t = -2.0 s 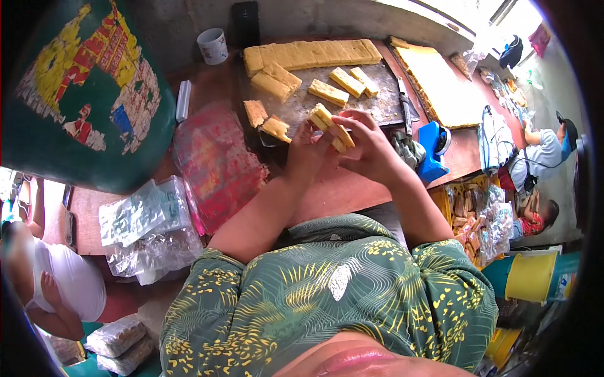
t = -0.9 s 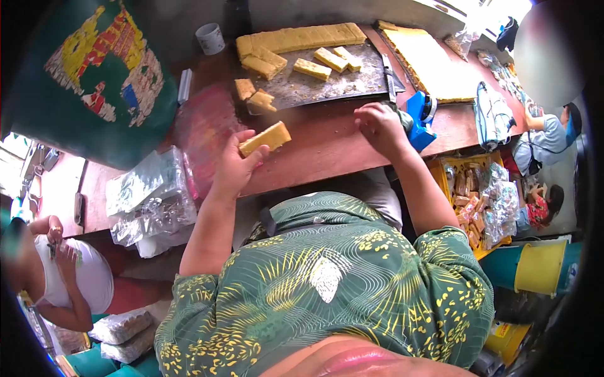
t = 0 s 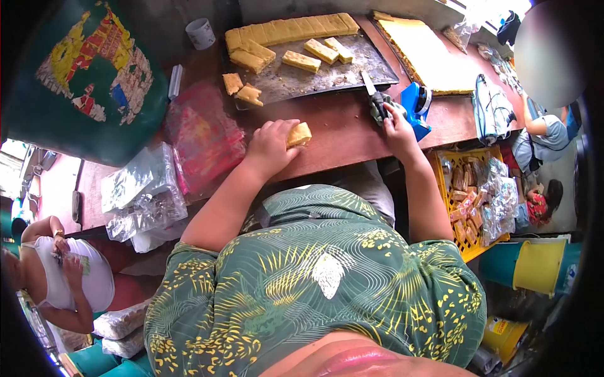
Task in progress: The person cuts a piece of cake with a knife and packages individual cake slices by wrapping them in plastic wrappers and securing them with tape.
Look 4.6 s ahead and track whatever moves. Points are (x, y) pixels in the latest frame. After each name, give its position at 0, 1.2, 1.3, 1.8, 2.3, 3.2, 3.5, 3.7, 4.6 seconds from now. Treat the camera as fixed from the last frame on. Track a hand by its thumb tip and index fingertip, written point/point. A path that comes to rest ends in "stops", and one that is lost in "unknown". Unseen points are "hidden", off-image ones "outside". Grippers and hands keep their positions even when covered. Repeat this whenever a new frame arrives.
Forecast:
stacked pair of yellow cake slices: (293, 137) (293, 138) (293, 138) (292, 139) (294, 137) (263, 129) (272, 131) (279, 135) (273, 138)
black-handled knife: (377, 97) (324, 145) (323, 143) (315, 138) (315, 146) (348, 120) stops
left hand: (301, 148)/(296, 122) (302, 142)/(301, 127) (301, 142)/(301, 127) (300, 142)/(301, 126) (303, 144)/(299, 122) (255, 120)/(267, 112) (262, 117)/(278, 117) (266, 115)/(287, 120) (285, 148)/(267, 121)
right hand: (385, 120)/(384, 104) (346, 174)/(338, 148) (344, 172)/(335, 146) (336, 164)/(327, 138) (336, 171)/(324, 146) (371, 141)/(361, 124) (309, 155)/(302, 119) (287, 158)/(278, 120) (359, 132)/(359, 115)

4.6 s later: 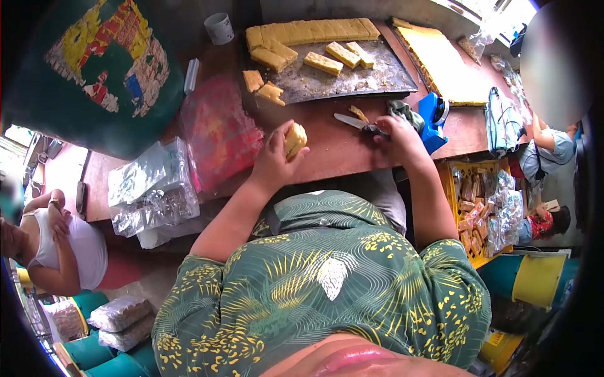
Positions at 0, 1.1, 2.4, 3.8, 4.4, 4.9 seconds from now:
stacked pair of yellow cake slices: (294, 140) (296, 143) (326, 143) (319, 146) stops
black-handled knife: (366, 126) (404, 76) stops
small cake offcut: (359, 113) (355, 112) (390, 75) stops
left hand: (305, 151)/(289, 122) (307, 154)/(292, 121) (321, 154)/(324, 116) (281, 180)/(274, 162) (108, 233)/(95, 218) unknown
right hand: (378, 138)/(378, 121) (358, 119)/(354, 114) (330, 158)/(328, 123) (323, 159)/(317, 131) stops

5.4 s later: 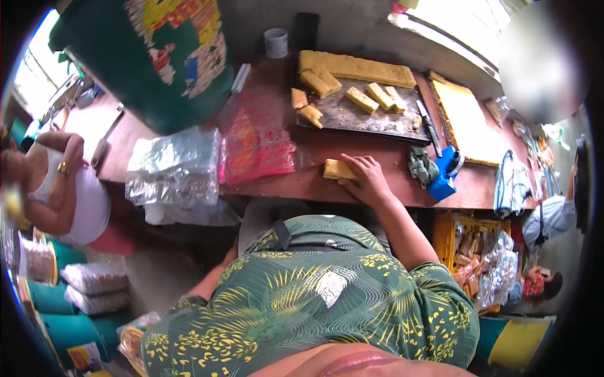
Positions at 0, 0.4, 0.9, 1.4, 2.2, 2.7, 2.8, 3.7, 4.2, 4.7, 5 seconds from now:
stacked pair of yellow cake slices: (340, 171) (344, 169) (400, 158) (400, 156) (354, 167) stops
clear plastic wrapper with red print: hidden hidden (266, 132) (305, 124) (343, 176) (345, 174) (345, 173) (352, 171) (351, 171) (352, 172) (355, 168)
left hand: (213, 207)/(217, 205) (279, 142)/(278, 132) (274, 131)/(265, 133) (324, 122)/(326, 118) (338, 195)/(327, 158) (337, 194)/(327, 158) (337, 194)/(327, 158) (338, 194)/(328, 159) (338, 194)/(328, 161) (338, 153)/(335, 138) (346, 144)/(348, 135)
right hand: (341, 182)/(342, 156) (345, 178)/(348, 152) (394, 164)/(404, 150) (398, 162)/(404, 149) (355, 178)/(356, 153) (354, 178)/(354, 157) (354, 178)/(354, 157) (365, 174)/(367, 166) (368, 172)/(368, 168) (385, 190)/(390, 184) (357, 212)/(355, 197)

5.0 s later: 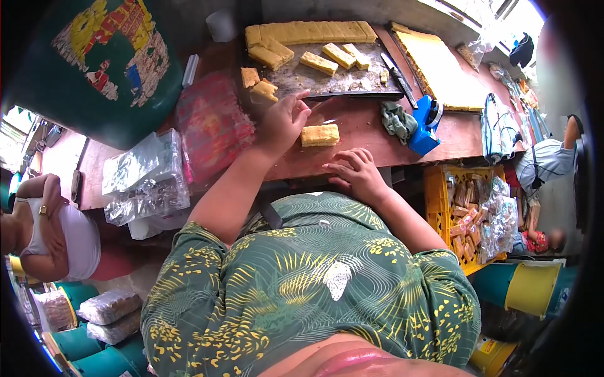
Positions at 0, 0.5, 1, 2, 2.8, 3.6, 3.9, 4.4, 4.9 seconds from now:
stacked pair of yellow cake slices: (320, 136) (320, 136) (319, 138) (318, 141) (315, 145) (331, 139) (334, 151) stops
clear plastic wrapper with red print: (322, 137) (325, 128) (322, 136) (320, 141) (318, 145) (334, 140) (335, 152) stops
strip of clear tape: hidden hidden hidden hidden hidden hidden hidden (434, 123) (383, 155)
left hand: (307, 113)/(307, 103) (317, 134)/(324, 106) (301, 130)/(298, 109) (291, 146)/(291, 141) (288, 152)/(290, 150) (320, 143)/(327, 126) (333, 170)/(334, 132) (336, 166)/(338, 136) (337, 165)/(337, 129)
right hand: (334, 183)/(328, 168) (330, 131)/(332, 124) (339, 129)/(342, 124) (346, 145)/(342, 137) (341, 146)/(340, 143) (341, 158)/(339, 140) (366, 163)/(372, 138) (433, 124)/(430, 131) (381, 157)/(383, 157)

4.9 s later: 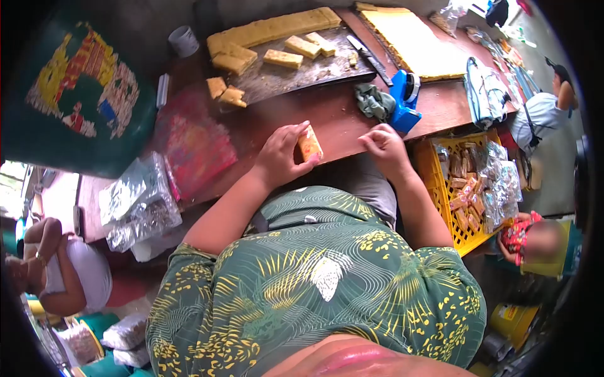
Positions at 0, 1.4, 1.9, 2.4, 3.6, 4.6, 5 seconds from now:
yellow cake slice: (241, 53) (241, 53) (241, 53) (241, 53) (234, 49) (346, 95) (345, 96)
left hand: (314, 158)/(307, 123) (306, 133)/(308, 123) (307, 133)/(309, 125) (285, 123)/(284, 126) (288, 122)/(288, 118) (198, 132)/(188, 132) (201, 133)/(193, 135)
right hand: (360, 143)/(362, 142) (456, 155)/(461, 154) (434, 188)/(439, 191) (417, 127)/(420, 124) (230, 50)/(240, 40) (358, 96)/(343, 92) (357, 97)/(340, 93)

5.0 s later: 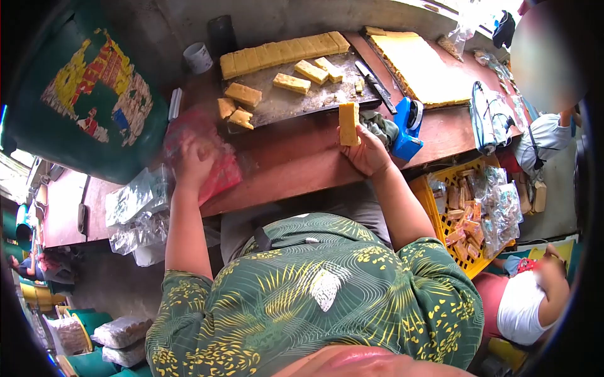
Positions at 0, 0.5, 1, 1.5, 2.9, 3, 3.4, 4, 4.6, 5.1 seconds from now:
yellow cake slice: (348, 123) (346, 125) (345, 125) (345, 124) (297, 154) (297, 154) (297, 154) (300, 157) stops
clear plastic wrapper with red print: (206, 156) (202, 150) (201, 153) (200, 147) (294, 156) (295, 150) (301, 140) (301, 155) (304, 160) (305, 162)
left hand: (209, 150)/(202, 151) (214, 150)/(204, 154) (217, 162)/(204, 165) (191, 143)/(195, 142) (284, 123)/(278, 116) (285, 125)/(280, 124) (296, 151)/(299, 122) (275, 150)/(278, 143) (276, 163)/(268, 162) (284, 172)/(267, 136)
right hand: (360, 125)/(345, 120) (356, 126)/(343, 122) (355, 127)/(342, 122) (356, 126)/(342, 120) (314, 199)/(306, 186) (316, 182)/(315, 176) (306, 149)/(305, 138) (325, 147)/(324, 146) (324, 157)/(330, 152) (338, 160)/(336, 154)

